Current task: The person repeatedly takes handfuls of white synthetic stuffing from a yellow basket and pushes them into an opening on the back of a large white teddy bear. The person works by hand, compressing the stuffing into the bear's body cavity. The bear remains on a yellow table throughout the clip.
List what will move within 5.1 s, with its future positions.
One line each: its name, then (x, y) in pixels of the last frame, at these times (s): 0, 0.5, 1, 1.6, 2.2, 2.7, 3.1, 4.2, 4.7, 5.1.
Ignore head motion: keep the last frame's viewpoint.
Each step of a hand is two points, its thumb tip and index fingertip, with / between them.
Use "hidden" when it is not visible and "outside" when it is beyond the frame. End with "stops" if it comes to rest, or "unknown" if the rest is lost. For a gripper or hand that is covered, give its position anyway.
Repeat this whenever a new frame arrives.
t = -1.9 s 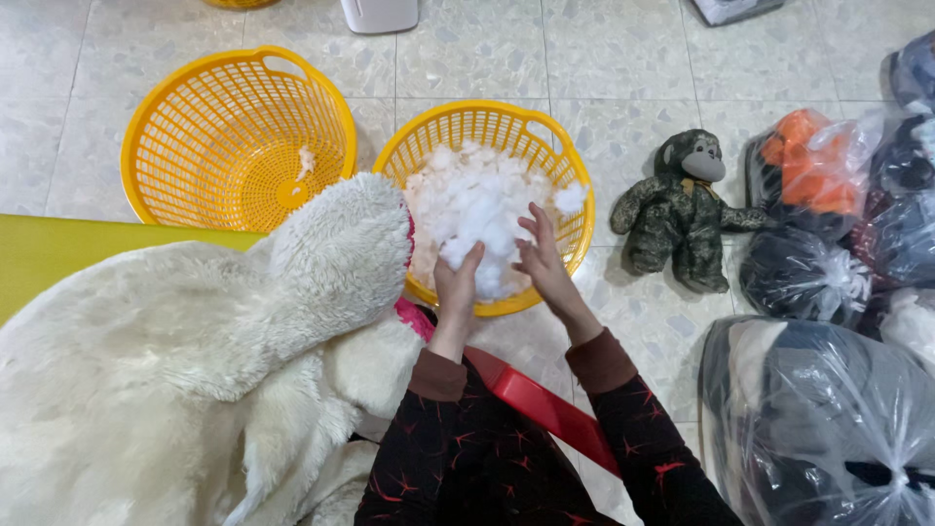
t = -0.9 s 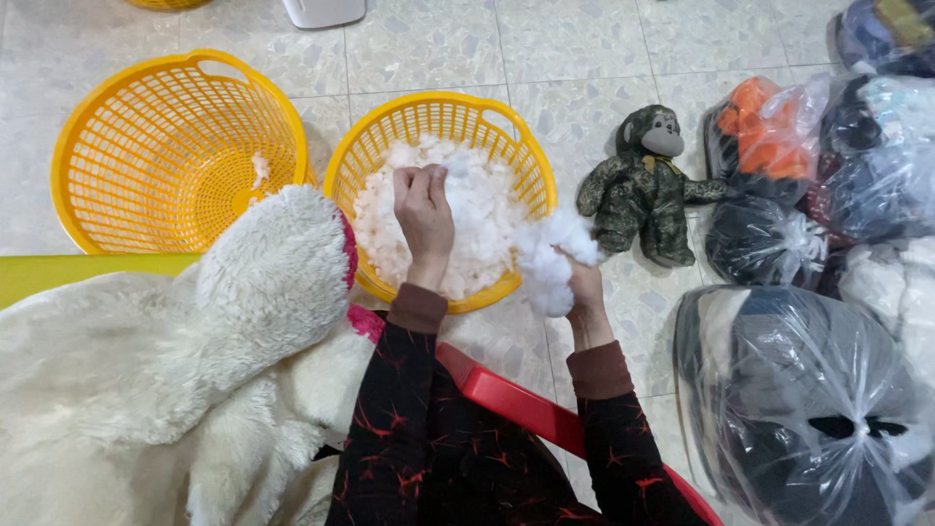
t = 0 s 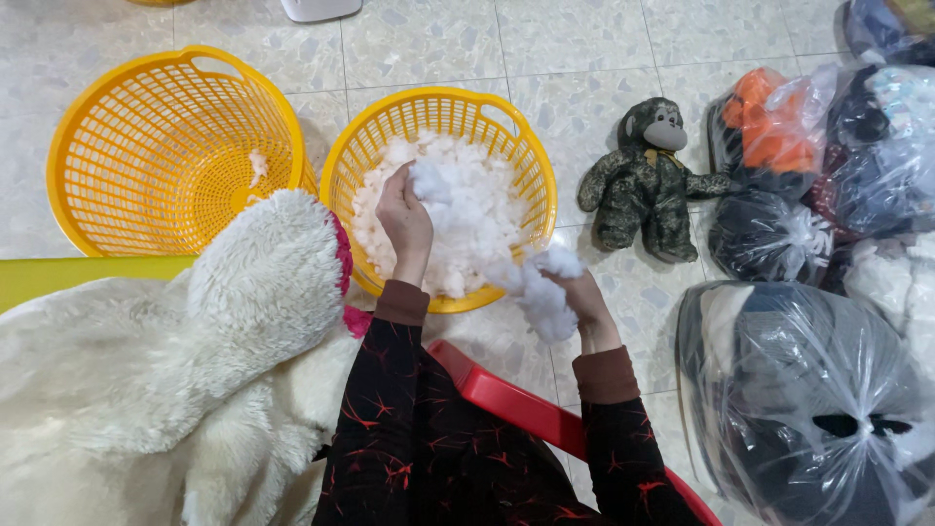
clump of white stuffing: (541, 288) (540, 284) (554, 271) (534, 275) (529, 287) (527, 296) (526, 298) (475, 270) (451, 272) (458, 253)
left hand: (406, 185)/(409, 166) (497, 253)/(503, 241) (436, 212)/(416, 194) (465, 254)/(478, 230) (519, 281)/(523, 253) (448, 189)/(417, 148) (527, 279)/(523, 262) (471, 293)/(467, 283) (465, 285)/(444, 269) (465, 253)/(460, 249)
right hand: (540, 271)/(535, 260) (545, 268)/(539, 249) (576, 246)/(566, 239) (555, 256)/(550, 253) (513, 284)/(508, 274) (527, 272)/(523, 273) (535, 256)/(529, 259) (510, 223)/(509, 222) (478, 242)/(475, 211) (514, 185)/(518, 179)

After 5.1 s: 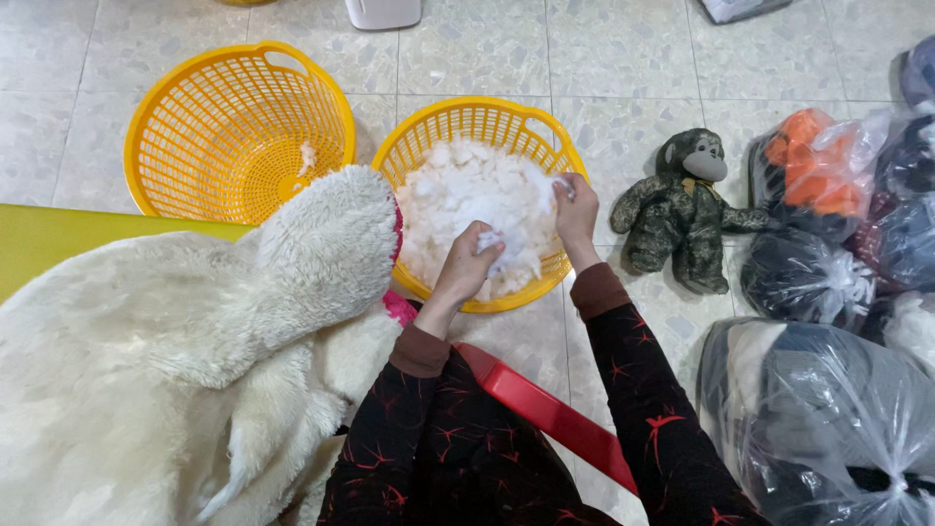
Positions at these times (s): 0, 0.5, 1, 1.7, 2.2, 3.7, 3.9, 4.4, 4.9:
large white teddy bear: (117, 376) (117, 376) (117, 376) (123, 427) (132, 434) (144, 428) (156, 414) (136, 428) (121, 375)
clump of white stuffing: (494, 245) (502, 216) hidden hidden hidden hidden hidden hidden hidden
left hand: (502, 245)/(497, 241) (497, 221)/(497, 204) (505, 271)/(486, 239) (270, 386)/(274, 381) (295, 365)/(319, 364) (284, 391)/(317, 355) (319, 368)/(330, 355) (236, 462)/(240, 456) (305, 394)/(327, 394)
right hand: (556, 185)/(560, 180) (517, 220)/(516, 210) (517, 226)/(529, 191) (367, 334)/(369, 304) (400, 320)/(380, 313) (354, 423)/(357, 326) (351, 398)/(332, 335) (331, 365)/(325, 350) (421, 339)/(387, 299)

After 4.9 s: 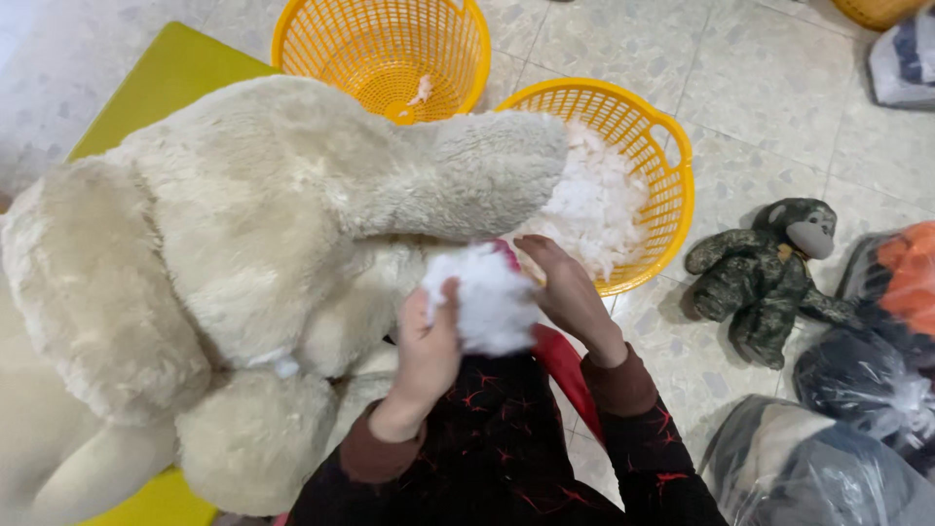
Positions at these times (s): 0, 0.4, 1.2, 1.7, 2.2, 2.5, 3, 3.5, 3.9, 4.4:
clump of white stuffing: (482, 298) (664, 257) (644, 216) (672, 232) (691, 244) (707, 249) (698, 251) (707, 245) (673, 256) (701, 248)
left hand: (454, 285)/(471, 292) (674, 235)/(671, 244) (631, 189)/(631, 196) (650, 193)/(681, 175) (682, 238)/(686, 206) (720, 217)/(741, 206) (685, 231)/(680, 212) (739, 205)/(750, 200) (665, 206)/(670, 175) (725, 205)/(731, 199)
right hand: (534, 286)/(517, 238) (689, 253)/(687, 237) (690, 226)/(678, 198) (669, 260)/(675, 250) (701, 264)/(708, 240) (697, 266)/(711, 245) (707, 258)/(717, 238) (692, 265)/(705, 250) (682, 266)/(693, 251) (683, 261)/(692, 242)

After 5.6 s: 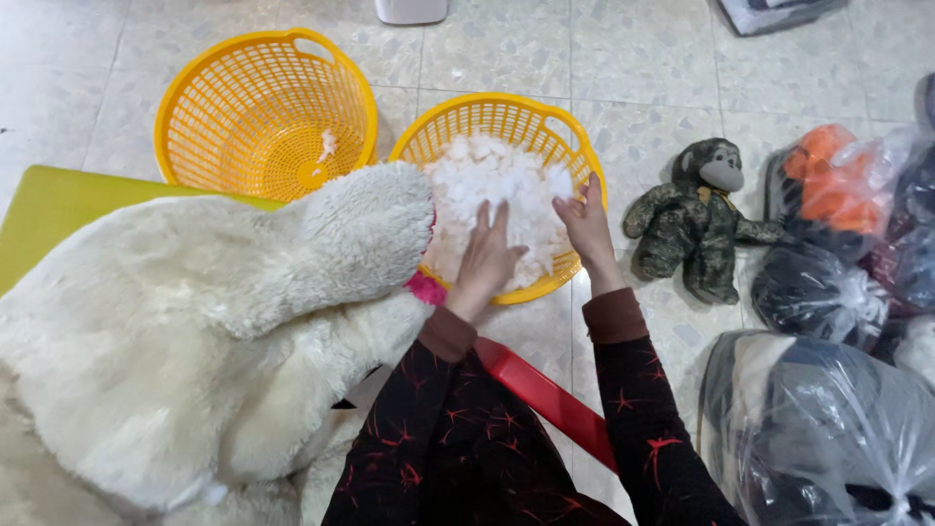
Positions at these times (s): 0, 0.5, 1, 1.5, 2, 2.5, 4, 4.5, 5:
large white teddy bear: (146, 339) (132, 391) (126, 405) (137, 405) (124, 396) (143, 319) stops
clump of white stuffing: hidden hidden hidden hidden (257, 387) (320, 370) (543, 219) (495, 253) (551, 244)
left hand: (527, 245)/(503, 197) (358, 382)/(346, 361) (227, 416)/(210, 411) (149, 394)/(165, 358) (225, 387)/(233, 367) (320, 391)/(324, 364) (559, 241)/(554, 189) (502, 249)/(500, 230) (545, 241)/(545, 204)
right hand: (558, 200)/(592, 174) (443, 252)/(462, 208) (227, 354)/(169, 332) (157, 380)/(143, 374) (108, 341)/(110, 336) (234, 321)/(210, 296) (609, 158)/(597, 163) (630, 146)/(619, 151) (529, 254)/(546, 205)

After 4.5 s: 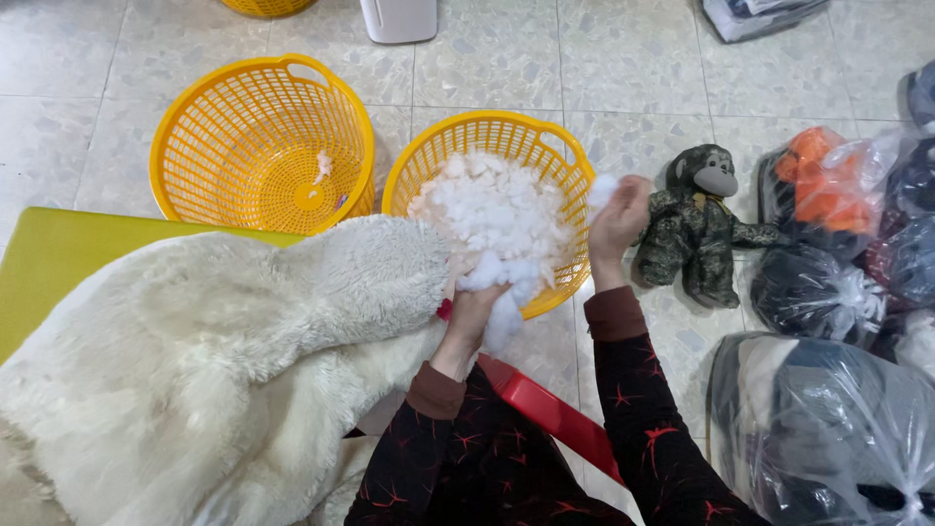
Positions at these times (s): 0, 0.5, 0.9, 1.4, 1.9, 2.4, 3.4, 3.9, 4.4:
clump of white stuffing: (500, 286) (557, 279) (577, 268) (594, 277) (588, 265) (507, 246) (497, 247) (493, 217) (495, 261)
left hand: (507, 283)/(504, 263) (551, 277)/(548, 238) (559, 267)/(564, 258) (554, 270)/(540, 232) (487, 247)/(447, 212) (497, 222)/(501, 217) (491, 248)/(489, 239) (493, 213)/(476, 199) (499, 255)/(500, 235)
right hand: (629, 180)/(618, 184) (535, 290)/(551, 241) (569, 281)/(580, 261) (591, 272)/(598, 261) (591, 258)/(599, 252) (499, 279)/(502, 221) (558, 166)/(558, 162) (562, 158)/(562, 143) (546, 213)/(544, 210)

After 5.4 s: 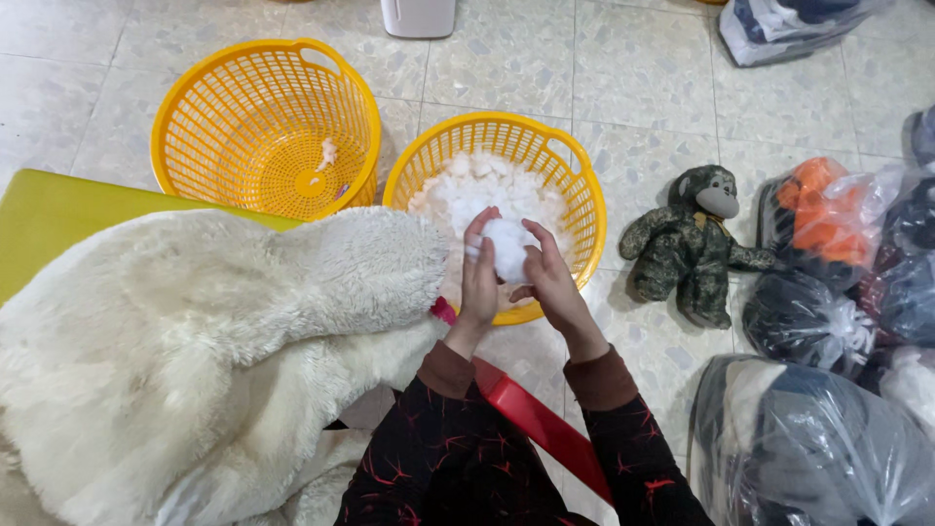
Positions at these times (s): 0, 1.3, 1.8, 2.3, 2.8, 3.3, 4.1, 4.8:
large white teddy bear: (146, 351) (146, 351) (118, 425) (110, 420) (134, 415) (118, 441) (123, 370) (123, 370)
clump of white stuffing: (505, 247) (575, 217) hidden hidden hidden hidden hidden hidden
clump of white stuffing: hidden hidden hidden hidden hidden (338, 436) (537, 289) (495, 278)
left hand: (486, 244)/(491, 218) (522, 259)/(481, 222) (219, 415)/(224, 422) (225, 365)/(206, 360) (217, 307)/(216, 293) (323, 460)/(345, 435) (552, 301)/(547, 277) (491, 277)/(503, 270)
right hand: (526, 263)/(526, 232) (576, 218)/(592, 199) (340, 383)/(319, 370) (280, 335)/(259, 295) (201, 373)/(135, 348) (224, 340)/(158, 333) (557, 295)/(551, 289) (546, 246)/(561, 224)

